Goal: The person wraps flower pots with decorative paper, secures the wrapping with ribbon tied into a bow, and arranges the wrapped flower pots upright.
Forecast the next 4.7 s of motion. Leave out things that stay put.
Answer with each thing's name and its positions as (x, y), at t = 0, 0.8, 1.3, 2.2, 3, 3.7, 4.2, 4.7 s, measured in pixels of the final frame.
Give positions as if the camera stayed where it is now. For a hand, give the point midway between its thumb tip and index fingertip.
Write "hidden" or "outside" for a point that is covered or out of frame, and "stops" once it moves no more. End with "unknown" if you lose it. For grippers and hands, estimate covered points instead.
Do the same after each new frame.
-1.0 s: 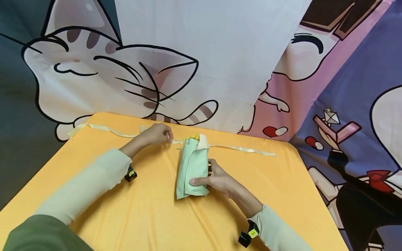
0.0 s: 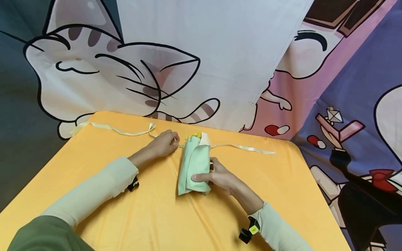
cream satin ribbon: (181, 146) (162, 137) (167, 148) (167, 148) (167, 148) (169, 149) (168, 148) (164, 142)
left hand: (177, 145) (177, 157) (190, 164) stops
right hand: (199, 168) (198, 167) (192, 166) (192, 165) (209, 171) (214, 165) (217, 169) (204, 163)

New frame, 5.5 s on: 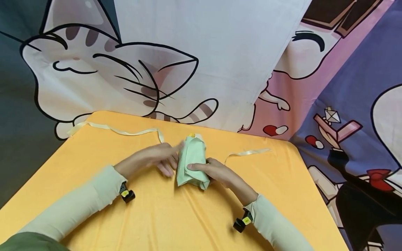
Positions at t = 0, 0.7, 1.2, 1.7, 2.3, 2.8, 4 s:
cream satin ribbon: (160, 137) (167, 147) (171, 152) (171, 152) (173, 149) (211, 131) (193, 155)

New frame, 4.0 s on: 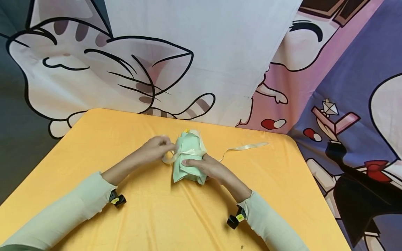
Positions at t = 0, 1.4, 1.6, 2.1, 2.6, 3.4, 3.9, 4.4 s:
left hand: (174, 154) (186, 159) (185, 160) stops
right hand: (182, 162) (202, 151) (203, 155) (233, 157) (268, 169) unknown

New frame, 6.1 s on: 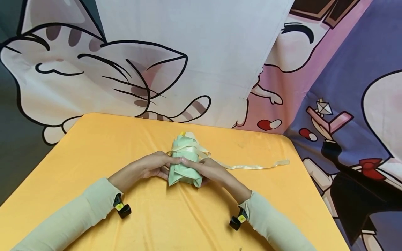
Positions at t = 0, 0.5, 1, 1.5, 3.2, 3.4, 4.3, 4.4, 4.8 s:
left hand: (180, 165) (176, 164) (171, 153) (160, 150) unknown
right hand: (186, 170) (184, 171) (184, 171) (185, 171) (183, 167) (183, 168) (194, 167) (198, 162) (198, 155)

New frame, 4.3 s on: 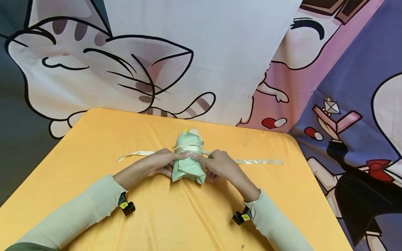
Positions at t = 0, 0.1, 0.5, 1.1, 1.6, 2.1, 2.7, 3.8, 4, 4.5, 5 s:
right hand: (198, 165) (202, 159) (202, 153) (196, 144) (197, 145) (198, 142) (197, 147) (200, 152) (200, 151) (198, 147) (201, 147)

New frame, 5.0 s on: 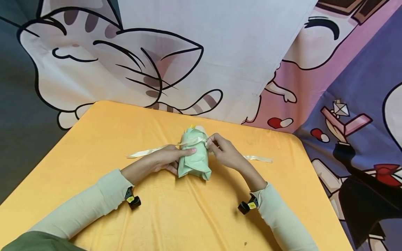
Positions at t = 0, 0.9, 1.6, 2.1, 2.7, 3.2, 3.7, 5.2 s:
left hand: (192, 158) (192, 159) (191, 158) (191, 159) (191, 159) (188, 160) (185, 150) (175, 153)
right hand: (208, 144) (213, 154) (222, 154) (230, 145) (234, 137) (205, 144) (203, 146) (207, 157)

